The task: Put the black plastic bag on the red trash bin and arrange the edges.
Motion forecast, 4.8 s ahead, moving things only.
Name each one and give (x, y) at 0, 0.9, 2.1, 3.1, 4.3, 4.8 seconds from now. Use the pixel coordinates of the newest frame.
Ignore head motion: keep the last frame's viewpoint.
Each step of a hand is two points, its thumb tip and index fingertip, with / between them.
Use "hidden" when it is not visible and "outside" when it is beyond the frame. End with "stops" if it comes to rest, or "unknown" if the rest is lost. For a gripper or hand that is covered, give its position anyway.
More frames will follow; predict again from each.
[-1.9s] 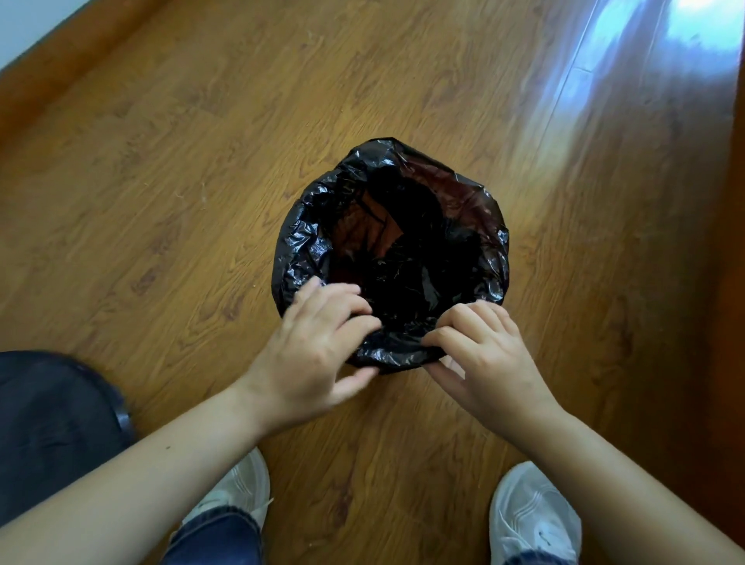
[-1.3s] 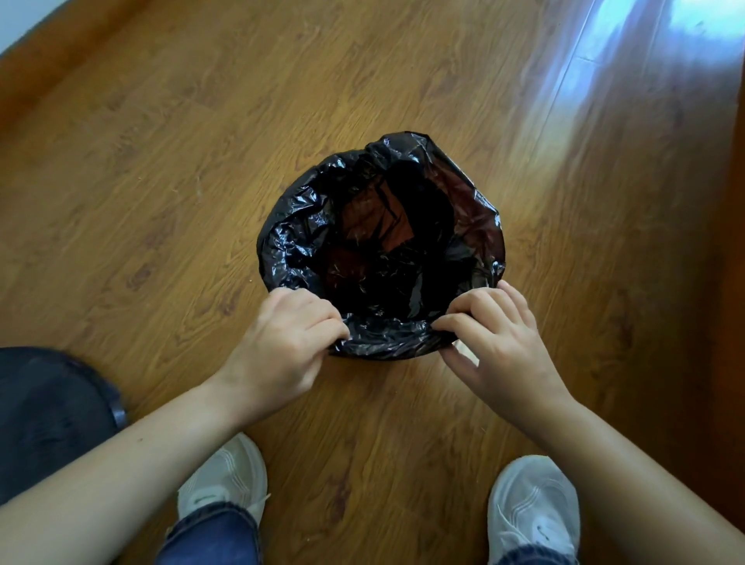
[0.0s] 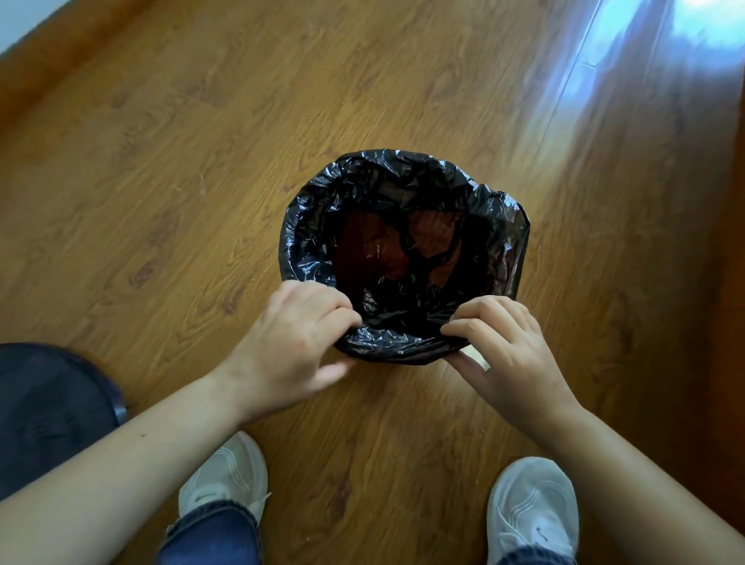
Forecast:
black plastic bag: (403, 254) (404, 240) (409, 250) (389, 246) (402, 249) (405, 245)
red trash bin: (399, 254) (401, 243) (403, 250) (386, 247) (402, 249) (405, 246)
left hand: (340, 359)/(347, 324) (373, 342)/(380, 329) (353, 347)/(366, 343) (348, 345)/(366, 338) (394, 355)/(386, 325) (382, 347)/(389, 338)
right hand: (446, 339)/(450, 326) (450, 322)/(448, 320) (445, 326)/(453, 328) (415, 336)/(432, 325) (438, 348)/(442, 347) (422, 347)/(427, 336)

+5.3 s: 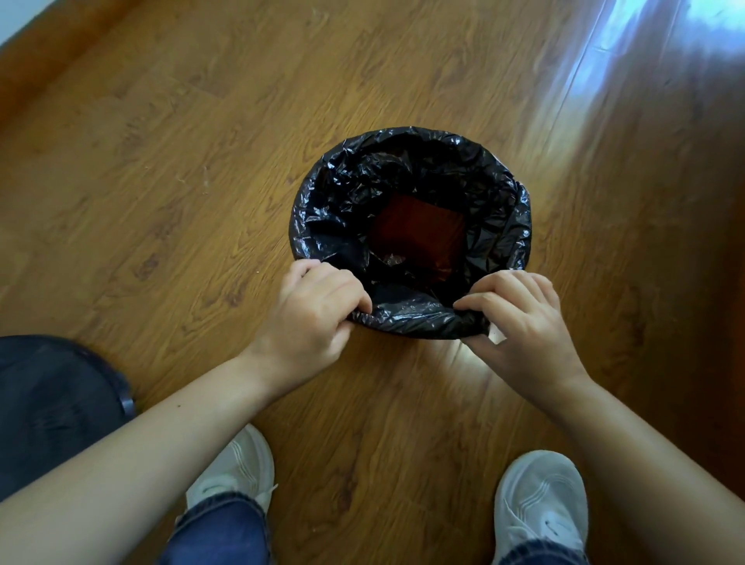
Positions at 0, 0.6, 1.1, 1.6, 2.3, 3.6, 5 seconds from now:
black plastic bag: (410, 232) (409, 233) (412, 234) (411, 233) (403, 240) (422, 232) (459, 341)
red trash bin: (412, 234) (413, 234) (414, 236) (414, 237) (411, 245) (424, 235) (459, 337)
left hand: (333, 315)/(358, 311) (412, 336)/(411, 322) (400, 339)/(401, 322) (374, 330)/(390, 323) (396, 340)/(398, 334) (360, 314)/(374, 291) (349, 307)/(358, 259)
right hand: (460, 313)/(464, 302) (442, 332)/(452, 306) (424, 332)/(429, 318) (452, 314)/(456, 307) (430, 331)/(438, 322) (452, 331)/(454, 312) (375, 358)/(382, 303)

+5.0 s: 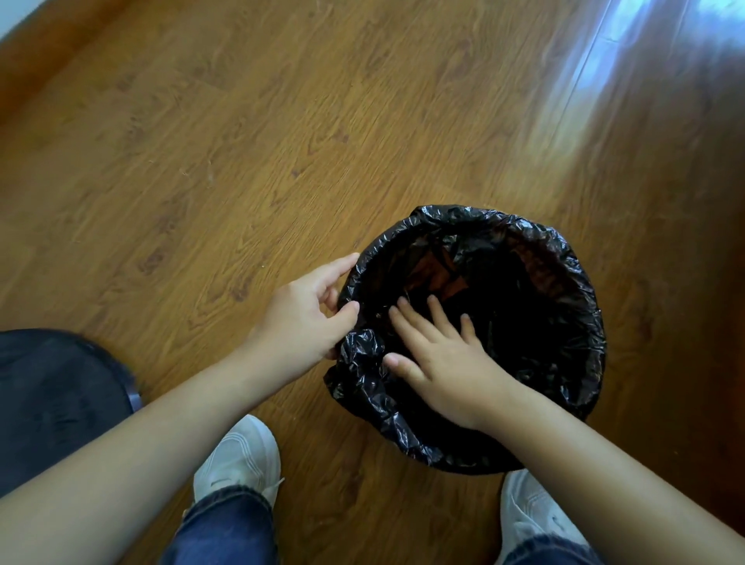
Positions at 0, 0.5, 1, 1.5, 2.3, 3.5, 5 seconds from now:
black plastic bag: (468, 335) (468, 338) (462, 311) (451, 269) (444, 272) (426, 234) (412, 236)
red trash bin: (468, 331) (468, 333) (461, 306) (449, 265) (442, 265) (425, 234) (412, 235)
left hand: (357, 301)/(368, 253) (352, 301)/(359, 249) (345, 291)/(347, 242) (358, 277)/(332, 231) (385, 342)/(365, 329) (389, 353)/(397, 312) (384, 335)/(381, 331)
right hand: (383, 353)/(389, 298) (368, 378)/(374, 333) (379, 425)/(371, 343) (385, 389)/(382, 319) (473, 401)/(463, 349) (436, 347)/(442, 325) (447, 333)/(451, 318)

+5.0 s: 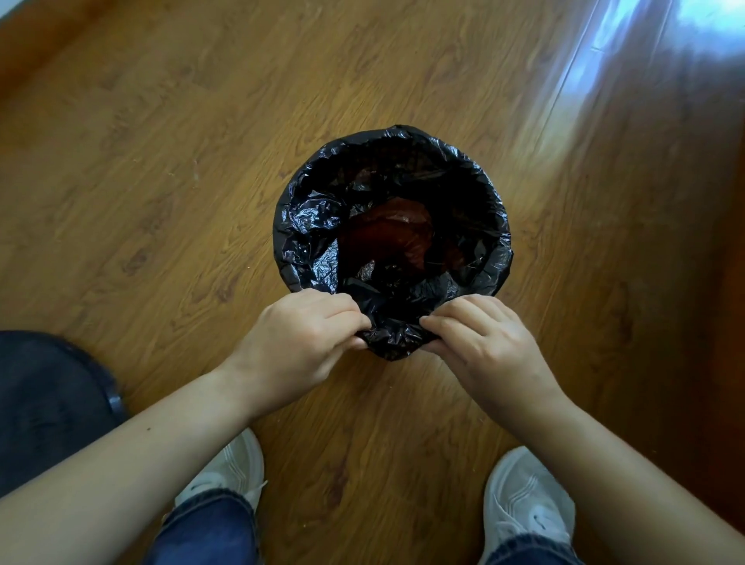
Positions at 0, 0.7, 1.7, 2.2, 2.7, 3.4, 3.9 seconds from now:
black plastic bag: (393, 238) (380, 218) (401, 224) (419, 214) (415, 215) (405, 219) (394, 228)
red trash bin: (393, 237) (382, 225) (404, 226) (421, 219) (419, 218) (406, 223) (394, 229)
left hand: (364, 336)/(362, 332) (422, 321)/(418, 287) (341, 308)/(339, 312) (378, 300)/(385, 276) (337, 303)/(345, 307) (339, 297)/(346, 280) (386, 341)/(370, 313)
right hand: (427, 334)/(432, 320) (453, 308)/(452, 286) (455, 312)/(455, 294) (466, 309)/(461, 293) (474, 302)/(466, 287) (449, 317)/(440, 302) (430, 331)/(423, 316)

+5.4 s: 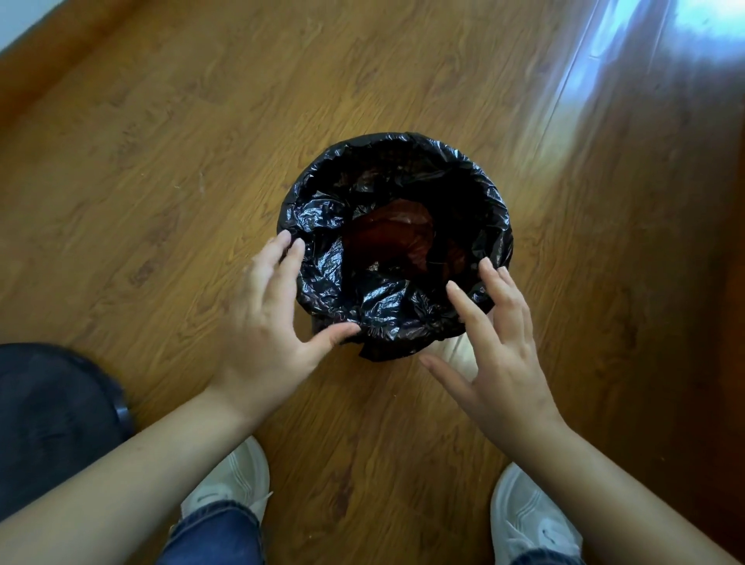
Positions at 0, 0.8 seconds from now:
black plastic bag: (396, 242) (409, 155)
red trash bin: (396, 239) (409, 154)
left hand: (362, 321)/(294, 241) (403, 232)/(327, 170)
right hand: (422, 354)/(451, 285) (434, 232)/(477, 169)

